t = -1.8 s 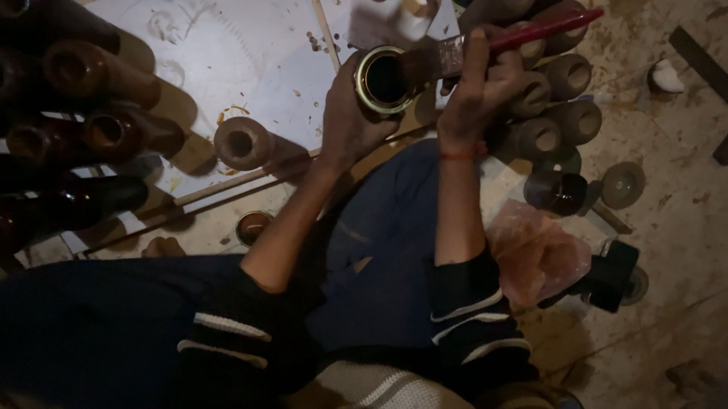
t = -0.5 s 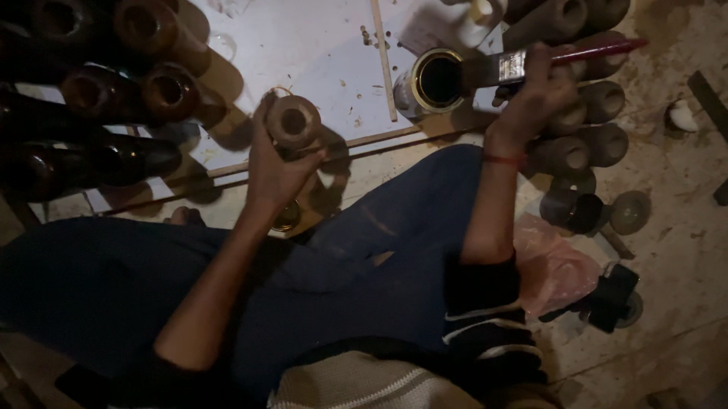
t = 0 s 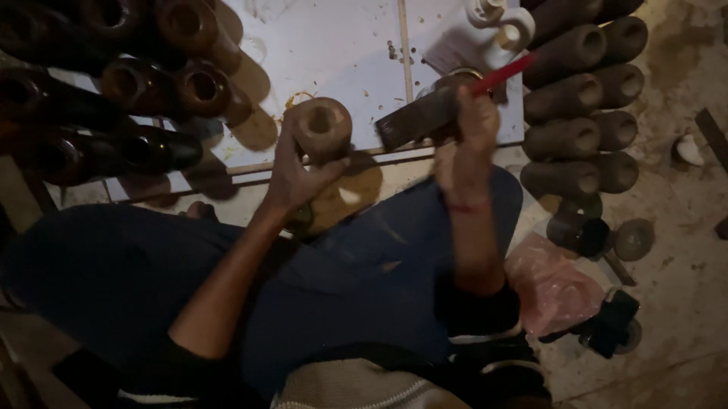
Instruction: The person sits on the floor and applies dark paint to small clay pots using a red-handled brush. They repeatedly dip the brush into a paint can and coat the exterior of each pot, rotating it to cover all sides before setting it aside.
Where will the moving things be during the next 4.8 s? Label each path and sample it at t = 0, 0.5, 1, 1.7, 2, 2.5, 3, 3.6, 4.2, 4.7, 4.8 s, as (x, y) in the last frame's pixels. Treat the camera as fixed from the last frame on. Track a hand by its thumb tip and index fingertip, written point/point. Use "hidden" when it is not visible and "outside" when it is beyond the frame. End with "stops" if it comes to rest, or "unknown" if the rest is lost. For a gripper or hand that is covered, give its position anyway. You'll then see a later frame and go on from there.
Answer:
red-handled paintbrush: (461, 95) (401, 184) (373, 201) (438, 129) (441, 126) (450, 137) (441, 126) (455, 116) (377, 217) (383, 197) (377, 204)
small clay pot: (321, 128) (322, 127) (311, 128) (317, 135) (318, 137) (317, 135) (321, 141) (337, 160) (318, 138) (325, 144) (326, 144)
left hand: (347, 161)/(316, 105) (353, 160)/(311, 101) (353, 151)/(292, 102) (356, 153)/(297, 104) (357, 161)/(307, 107) (359, 166)/(304, 105) (359, 167)/(317, 111) (350, 171)/(340, 128) (346, 152)/(307, 108) (337, 154)/(315, 116) (334, 159)/(316, 117)
right hand: (469, 95)/(456, 95) (379, 157)/(382, 146) (370, 168)/(373, 155) (423, 121)/(420, 107) (426, 118)/(424, 102) (423, 129)/(426, 117) (423, 123)/(421, 109) (428, 116)/(424, 107) (350, 228)/(348, 186) (341, 178)/(346, 166) (377, 215)/(361, 198)

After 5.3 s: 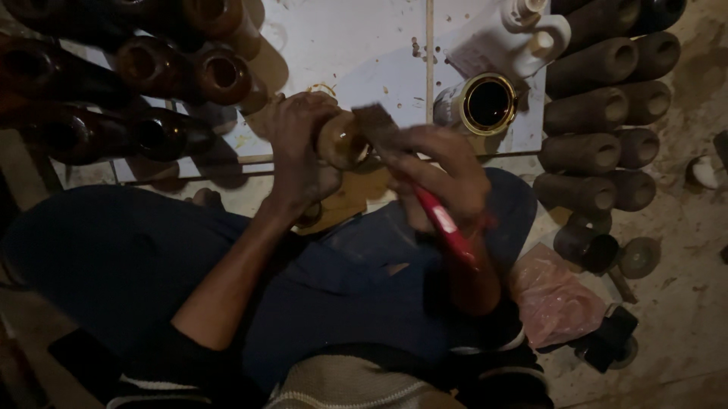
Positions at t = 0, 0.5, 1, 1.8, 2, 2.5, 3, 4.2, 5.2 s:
red-handled paintbrush: (416, 185) (387, 222) (434, 136) (440, 131) (455, 136) (454, 161) (452, 152) (484, 128) (511, 154)
small clay pot: (344, 140) (336, 133) (347, 141) (345, 137) (348, 139) (345, 132) (339, 129) (348, 150) (332, 122)
left hand: (349, 148)/(333, 110) (366, 155)/(329, 103) (357, 152)/(341, 112) (358, 154)/(336, 112) (364, 159)/(340, 113) (372, 163)/(337, 108) (372, 159)/(326, 103) (371, 175)/(348, 118) (362, 156)/(323, 95)
right hand: (386, 185)/(386, 168) (367, 221)/(366, 202) (419, 135)/(418, 123) (425, 128)/(423, 118) (432, 129)/(430, 114) (421, 144)/(421, 132) (426, 140)/(426, 128) (459, 126)/(455, 115) (500, 140)/(498, 129)

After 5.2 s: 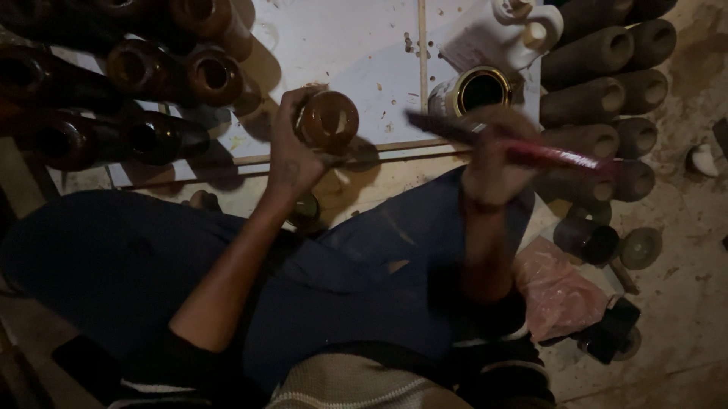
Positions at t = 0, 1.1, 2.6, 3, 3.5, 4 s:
red-handled paintbrush: (506, 147) (541, 86) (383, 138) (395, 127) (420, 96) (416, 99)
small clay pot: (326, 120) (320, 116) (314, 131) stops
left hand: (357, 154)/(316, 93) (349, 161)/(351, 78) (256, 161)/(261, 141) (257, 158)/(260, 139) (255, 150)/(259, 136) (257, 148)/(256, 135)
right hand: (494, 133)/(493, 122) (520, 76)/(519, 72) (367, 129)/(364, 120) (387, 128)/(382, 122) (397, 93)/(393, 87) (394, 95)/(394, 85)

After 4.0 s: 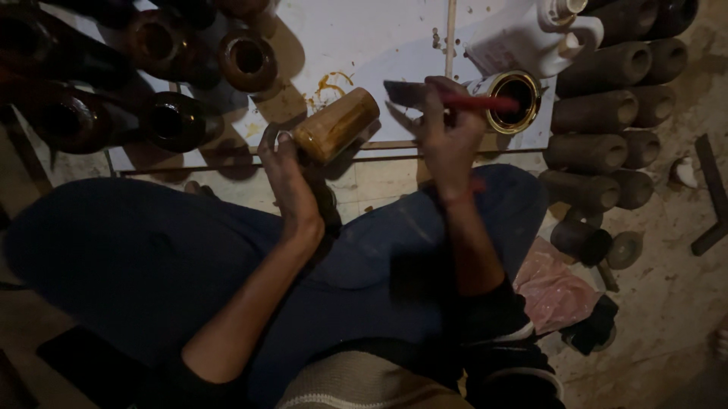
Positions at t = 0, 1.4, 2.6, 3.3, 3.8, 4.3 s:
red-handled paintbrush: (448, 99) (371, 217) (404, 196) (417, 176) (432, 167) (410, 142)
small clay pot: (336, 125) (337, 126) (349, 134) stops
left hand: (280, 137)/(274, 122) (269, 128)/(266, 113) (298, 126)/(279, 96) (295, 122)/(276, 98) (289, 122)/(274, 100) (289, 137)/(285, 109)
right hand: (428, 93)/(425, 82) (357, 205)/(352, 194) (383, 187)/(382, 174) (401, 170)/(402, 157) (406, 164)/(412, 156) (404, 139)/(399, 149)

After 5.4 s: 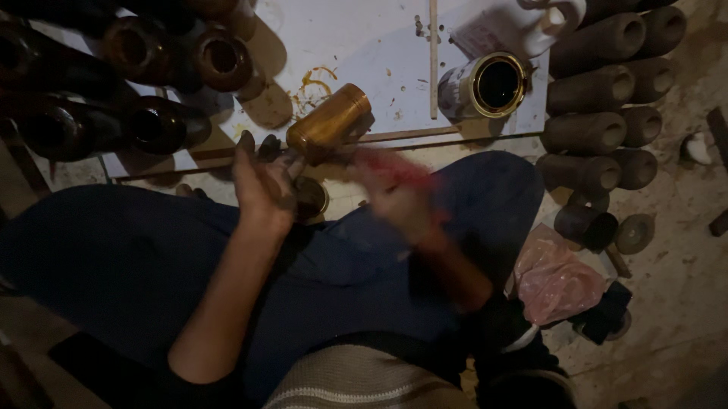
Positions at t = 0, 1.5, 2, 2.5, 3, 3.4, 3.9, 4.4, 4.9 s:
red-handled paintbrush: (373, 165) (404, 159) (504, 132) (578, 90) (598, 81) (564, 90) (426, 95) (436, 99) (406, 171)
small clay pot: (329, 123) (328, 120) (319, 111) (345, 127) stops
left hand: (241, 139)/(261, 143) (244, 136)/(277, 133) (268, 142)/(256, 116) (352, 189)/(303, 129) (356, 191)/(308, 129) (352, 193)/(311, 135) (344, 196)/(334, 170) (343, 198)/(325, 149) (340, 194)/(301, 130)
right hand: (359, 165)/(360, 154) (386, 144)/(392, 130) (499, 124)/(506, 130) (564, 80)/(564, 75) (579, 74)/(576, 73) (565, 81)/(548, 89) (397, 93)/(396, 82) (414, 102)/(413, 92) (384, 180)/(385, 165)

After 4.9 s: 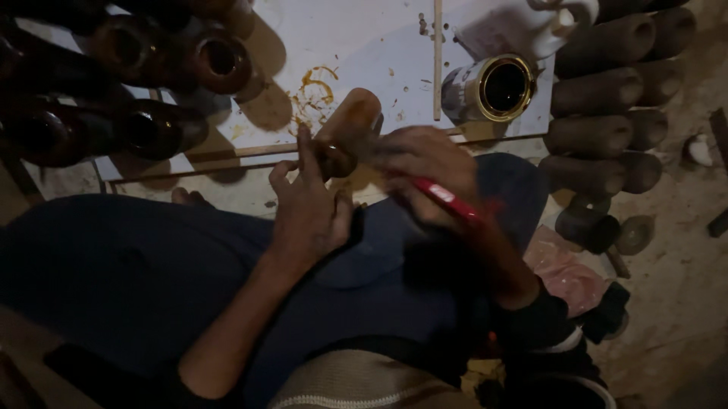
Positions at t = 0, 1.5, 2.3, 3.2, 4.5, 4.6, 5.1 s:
red-handled paintbrush: (412, 177) (424, 118) (441, 126) (386, 168) (478, 119) stops
small clay pot: (346, 131) (345, 135) (343, 132) (344, 134) (327, 121) (327, 122) (324, 105)
left hand: (342, 197)/(302, 133) (326, 201)/(294, 130) (326, 195)/(276, 122) (328, 202)/(284, 124) (301, 171)/(257, 123) (302, 169)/(257, 120) (303, 153)/(260, 113)
right hand: (389, 187)/(390, 171) (411, 124)/(405, 108) (420, 132)/(414, 119) (374, 162)/(375, 151) (466, 112)/(464, 102) (465, 113)/(463, 102) (473, 112)/(469, 102)

